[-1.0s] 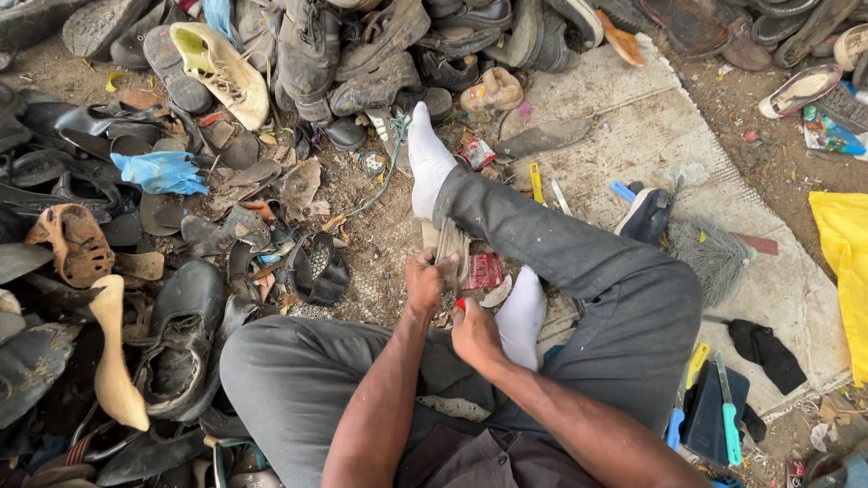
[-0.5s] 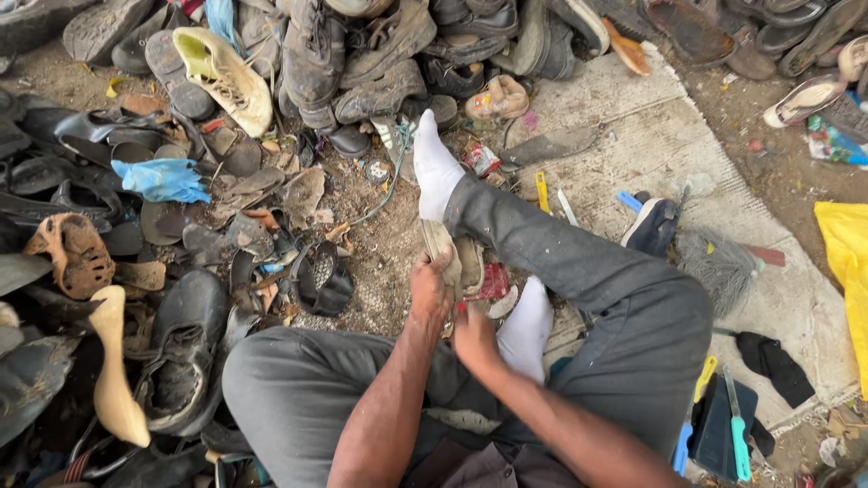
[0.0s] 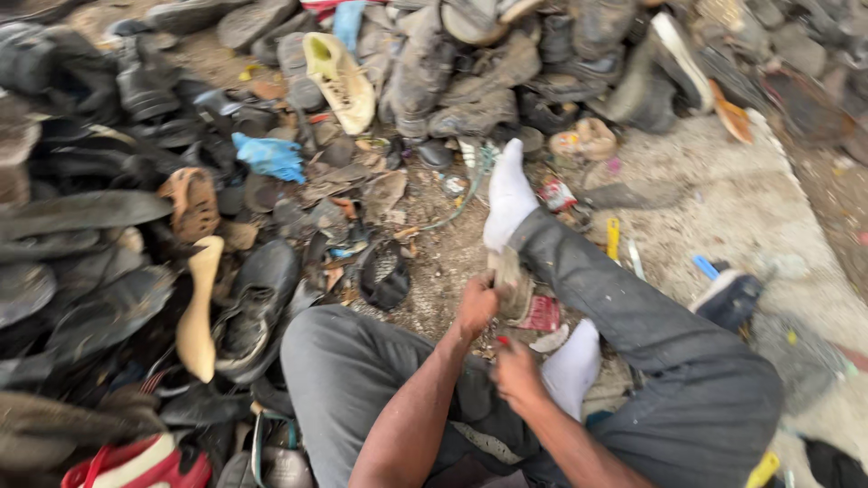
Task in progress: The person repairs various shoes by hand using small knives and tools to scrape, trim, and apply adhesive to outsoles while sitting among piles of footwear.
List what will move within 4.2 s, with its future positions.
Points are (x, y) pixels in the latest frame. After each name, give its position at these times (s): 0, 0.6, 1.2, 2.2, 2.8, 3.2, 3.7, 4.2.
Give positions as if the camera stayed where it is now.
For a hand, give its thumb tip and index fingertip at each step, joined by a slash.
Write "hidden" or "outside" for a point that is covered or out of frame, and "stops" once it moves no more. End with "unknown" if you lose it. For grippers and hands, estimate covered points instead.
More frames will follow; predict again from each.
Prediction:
red-handled knife: (503, 340) (260, 245) (471, 329) (550, 337) (528, 295) (526, 290) (514, 300) (495, 293)
worn grey-brown shoe with peeling sole: (510, 282) (488, 289) (496, 294) (433, 265) stops
left hand: (509, 287)/(511, 282) (459, 299)/(446, 270) (490, 317)/(500, 296) (502, 279)/(495, 280) (496, 289)/(503, 274) (495, 285)/(499, 274) (493, 279)/(493, 267) (486, 269)/(483, 261)
right hand: (497, 347)/(493, 350) (286, 256)/(283, 270) (489, 354)/(479, 337) (564, 361)/(554, 346) (535, 307)/(537, 300) (538, 297)/(537, 286) (520, 315)/(522, 306) (497, 303)/(499, 294)

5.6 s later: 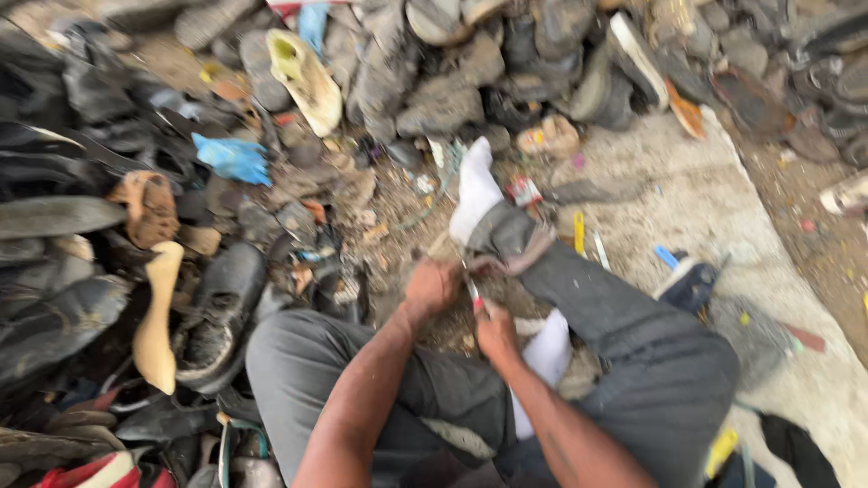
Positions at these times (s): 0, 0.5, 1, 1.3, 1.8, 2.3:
red-handled knife: (473, 294) (472, 292) (463, 283) (461, 306) (465, 340) (442, 373)
worn grey-brown shoe with peeling sole: (441, 266) (440, 281) (439, 279) (440, 277) (425, 265) (418, 263)
left hand: (459, 278)/(456, 273) (459, 271)/(455, 274) (457, 267)/(451, 268) (452, 265)/(448, 269) (428, 255)/(428, 259) (420, 245)/(421, 247)
right hand: (477, 307)/(480, 301) (475, 303)/(475, 299) (463, 289)/(466, 289) (461, 317)/(463, 315) (465, 362)/(465, 355) (440, 375)/(443, 362)

